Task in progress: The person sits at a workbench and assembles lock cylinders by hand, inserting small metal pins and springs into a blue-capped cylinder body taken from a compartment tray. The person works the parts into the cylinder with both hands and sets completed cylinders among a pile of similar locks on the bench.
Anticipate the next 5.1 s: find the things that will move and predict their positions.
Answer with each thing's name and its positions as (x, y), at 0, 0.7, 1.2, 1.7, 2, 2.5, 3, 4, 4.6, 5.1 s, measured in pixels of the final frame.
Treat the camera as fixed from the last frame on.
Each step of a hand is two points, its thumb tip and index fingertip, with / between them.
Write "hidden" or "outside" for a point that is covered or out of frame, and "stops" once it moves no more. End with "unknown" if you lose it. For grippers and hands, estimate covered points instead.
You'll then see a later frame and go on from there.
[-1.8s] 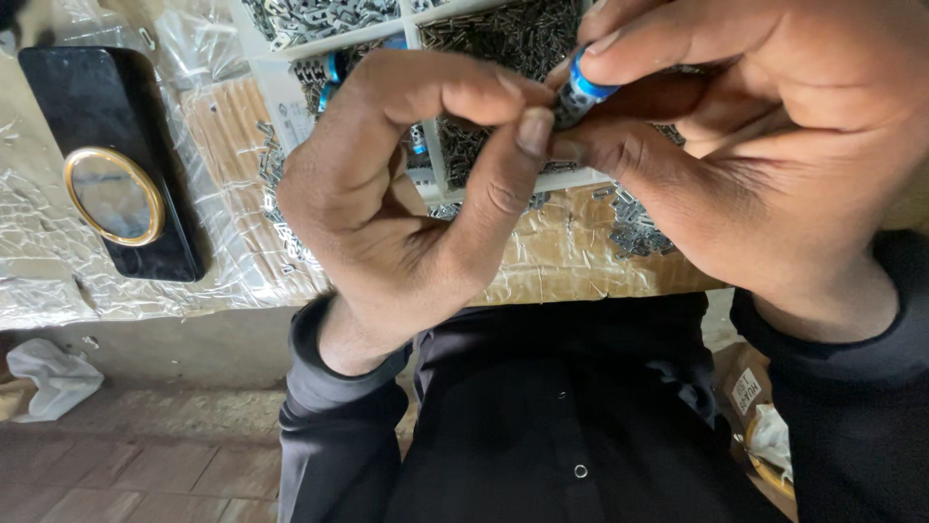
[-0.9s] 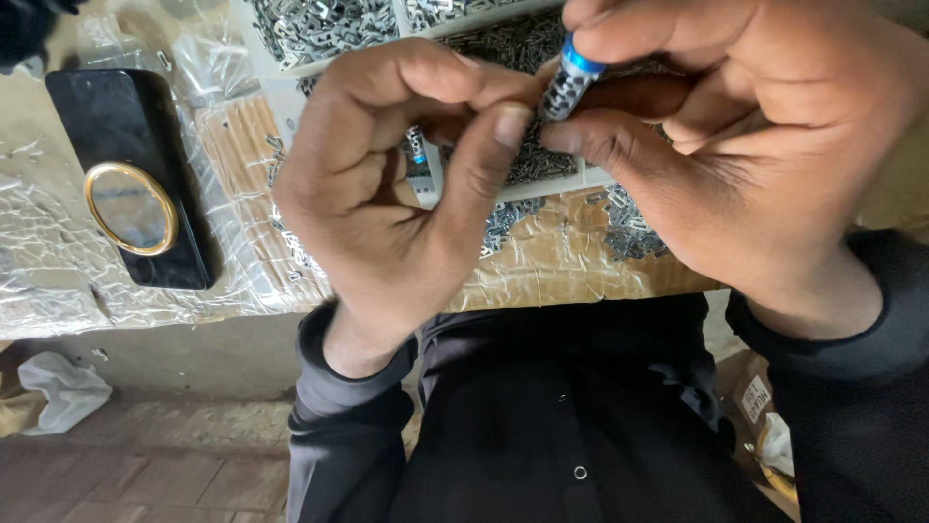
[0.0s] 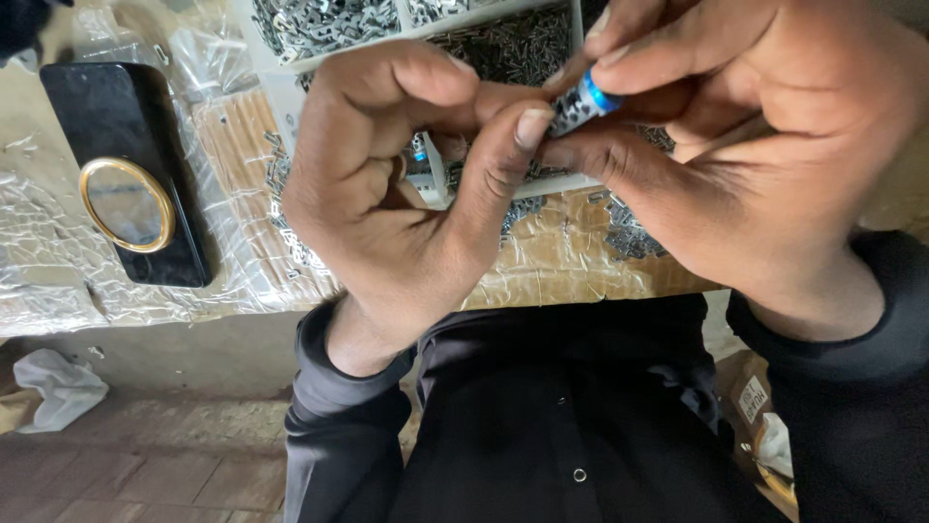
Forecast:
blue-capped lock cylinder: (579, 105) (566, 112) (577, 77) (686, 338) (638, 365) (721, 307) (780, 204) (609, 382) (607, 348) (585, 345)
black-headed keys on a ring: hidden hidden hidden hidden hidden (504, 381) (718, 266) (714, 239) stops
left hand: (523, 117)/(455, 86) (508, 119)/(451, 122) (500, 86)/(487, 84) (867, 150)/(908, 113) unknown
right hand: (575, 123)/(617, 54) (570, 121)/(616, 64) (582, 95)/(612, 31) (666, 359)/(698, 319) (629, 378)/(653, 351) (700, 324)/(748, 290) (733, 219)/(834, 169) (605, 406)/(617, 357) (599, 378)/(616, 314) (589, 372)/(589, 324)

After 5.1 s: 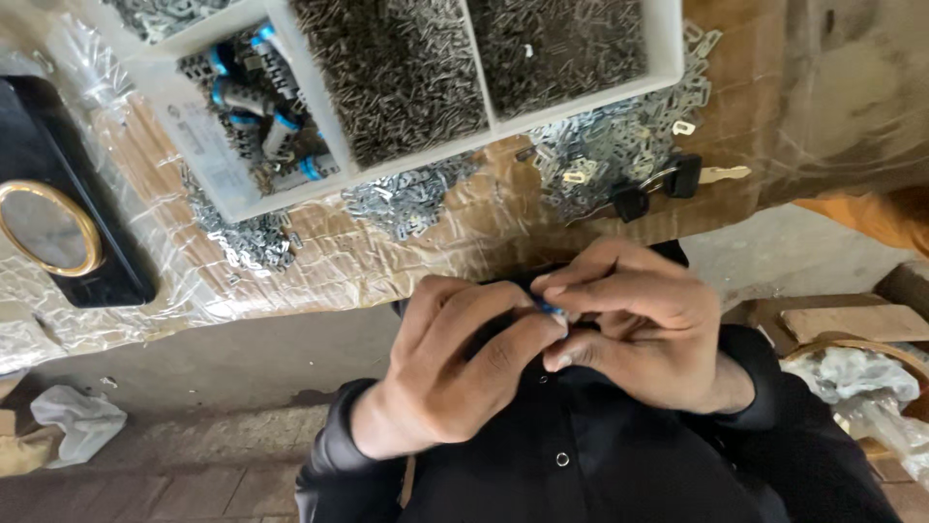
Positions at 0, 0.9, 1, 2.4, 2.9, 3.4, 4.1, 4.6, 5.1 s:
blue-capped lock cylinder: (555, 315) (586, 332) (597, 326) (565, 314) (532, 373) (592, 316) (512, 373) (556, 320) (509, 346)
left hand: (527, 337)/(535, 323) (533, 268)/(517, 227) (543, 258)/(526, 209) (542, 328)/(538, 328) (527, 361)/(533, 337) (504, 288)/(503, 286) (513, 377)/(503, 326) (465, 293)/(461, 288) (498, 366)/(499, 344)
right hand: (562, 342)/(555, 293) (589, 352)/(589, 295) (598, 353)/(601, 292) (573, 339)/(576, 283) (543, 377)/(530, 345) (590, 343)/(602, 287) (535, 388)/(518, 340) (555, 346)/(553, 292) (517, 382)/(509, 337)

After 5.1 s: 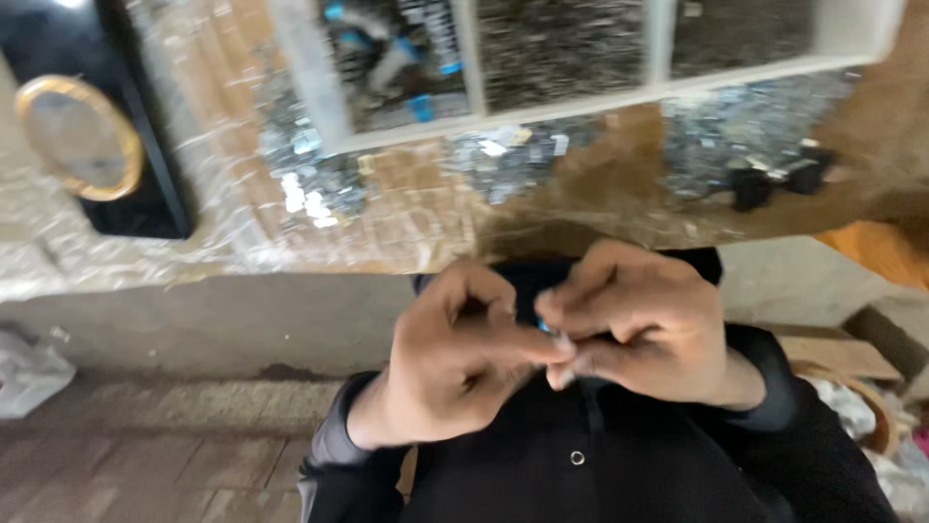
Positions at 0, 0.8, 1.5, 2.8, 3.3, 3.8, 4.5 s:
blue-capped lock cylinder: (553, 333) (615, 332) (582, 319) (624, 315) (586, 310) (620, 354) (551, 324)
black-headed keys on a ring: (778, 179) (778, 179) (778, 179) (778, 179) (778, 179) (778, 179) (453, 355)
left hand: (544, 351)/(555, 328) (434, 279)/(380, 230) (418, 270)/(437, 255) (510, 264)/(510, 242) (538, 336)/(545, 332) (599, 335)/(607, 306) (500, 344)/(471, 336)
right hand: (556, 371)/(555, 324) (619, 356)/(622, 306) (585, 343)/(588, 292) (623, 347)/(634, 287) (592, 345)/(601, 286) (642, 382)/(631, 327) (568, 326)/(563, 295)

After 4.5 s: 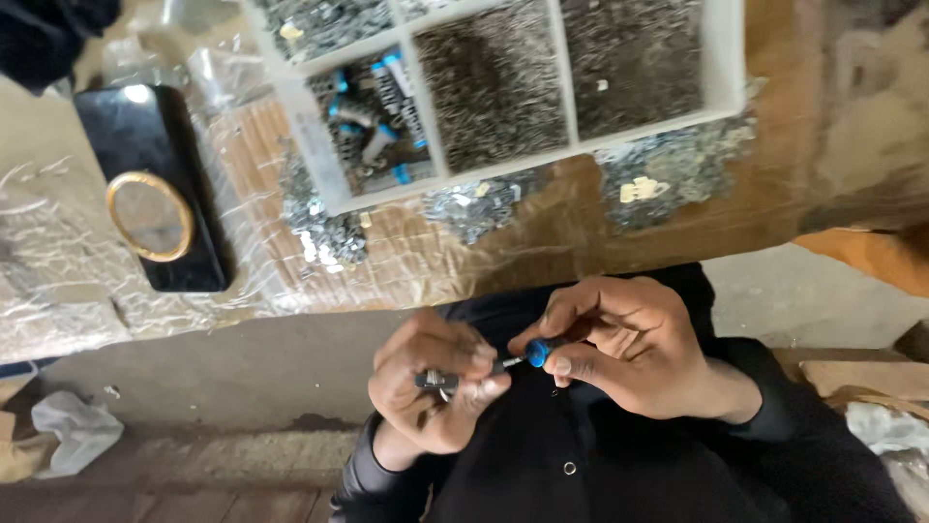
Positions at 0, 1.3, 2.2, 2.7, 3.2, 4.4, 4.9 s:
blue-capped lock cylinder: hidden hidden (552, 49) (572, 59) (548, 93) (557, 47) (544, 87)
left hand: (496, 370)/(468, 362) (383, 149)/(347, 122) (500, 95)/(487, 83) (522, 113)/(505, 88) (511, 121)/(499, 98) (517, 85)/(500, 74) (503, 110)/(469, 93)
right hand: (561, 351)/(555, 322) (576, 209)/(577, 154) (564, 55)/outside (571, 95)/outside (561, 113)/(570, 40) (563, 83)/outside (562, 102)/(570, 41)

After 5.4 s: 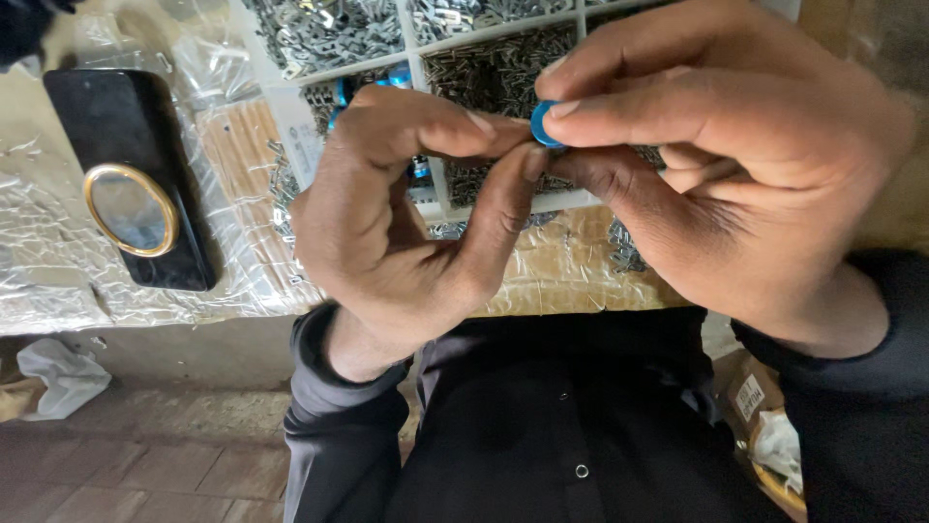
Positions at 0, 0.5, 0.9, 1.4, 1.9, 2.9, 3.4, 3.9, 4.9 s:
blue-capped lock cylinder: (549, 128) (578, 89) (566, 121) (565, 114) (554, 147) (567, 127) (586, 85) (571, 123) (660, 367)
left hand: (520, 142)/(465, 126) (529, 114)/(511, 100) (544, 145)/(520, 127) (516, 131)/(490, 114) (532, 158)/(489, 134) (541, 144)/(472, 122) (516, 108)/(481, 85) (515, 152)/(471, 134) (721, 169)/(729, 147)
right hand: (581, 136)/(566, 108) (587, 121)/(615, 30) (587, 135)/(609, 69) (573, 133)/(600, 66) (572, 164)/(577, 117) (577, 142)/(606, 75) (585, 130)/(626, 40) (590, 132)/(611, 83) (643, 393)/(679, 359)

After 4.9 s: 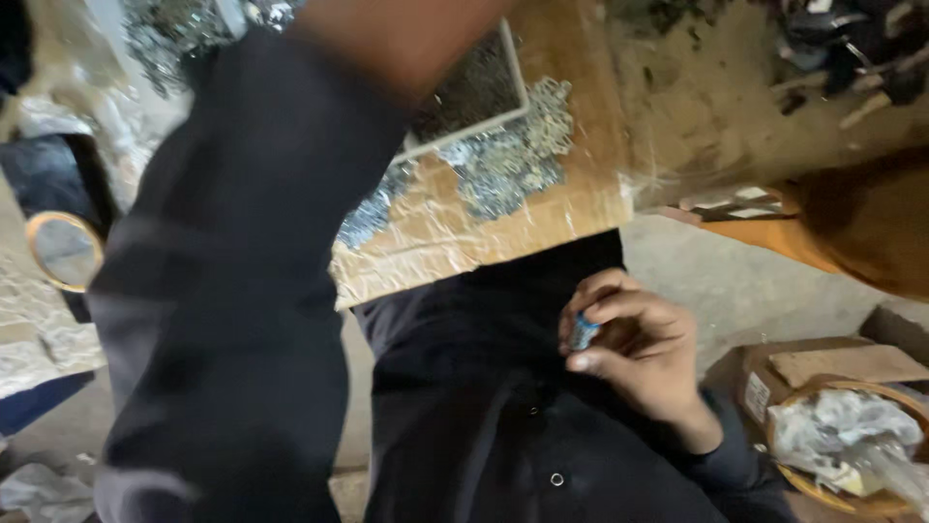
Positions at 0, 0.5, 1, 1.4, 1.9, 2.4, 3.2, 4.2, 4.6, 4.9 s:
blue-capped lock cylinder: (584, 333) (580, 295) (676, 196) (613, 292) (525, 355) (525, 337) (520, 321) (564, 335) (512, 326) (475, 328)
left hand: (539, 126)/(536, 106) (352, 280)/(351, 275) (527, 246)/(546, 217) (426, 310)/(424, 285) (439, 268)/(415, 216) (466, 294)/(449, 253) (498, 335)/(496, 324) (490, 286)/(476, 263) (454, 330)/(441, 324) (465, 363)/(465, 339)
right hand: (577, 364)/(595, 320) (578, 325)/(595, 276) (648, 233)/(711, 173) (604, 323)/(622, 263) (528, 378)/(526, 339) (525, 364)/(523, 322) (526, 351)/(518, 299) (563, 358)/(561, 309) (520, 352)/(515, 302) (493, 359)/(478, 318)

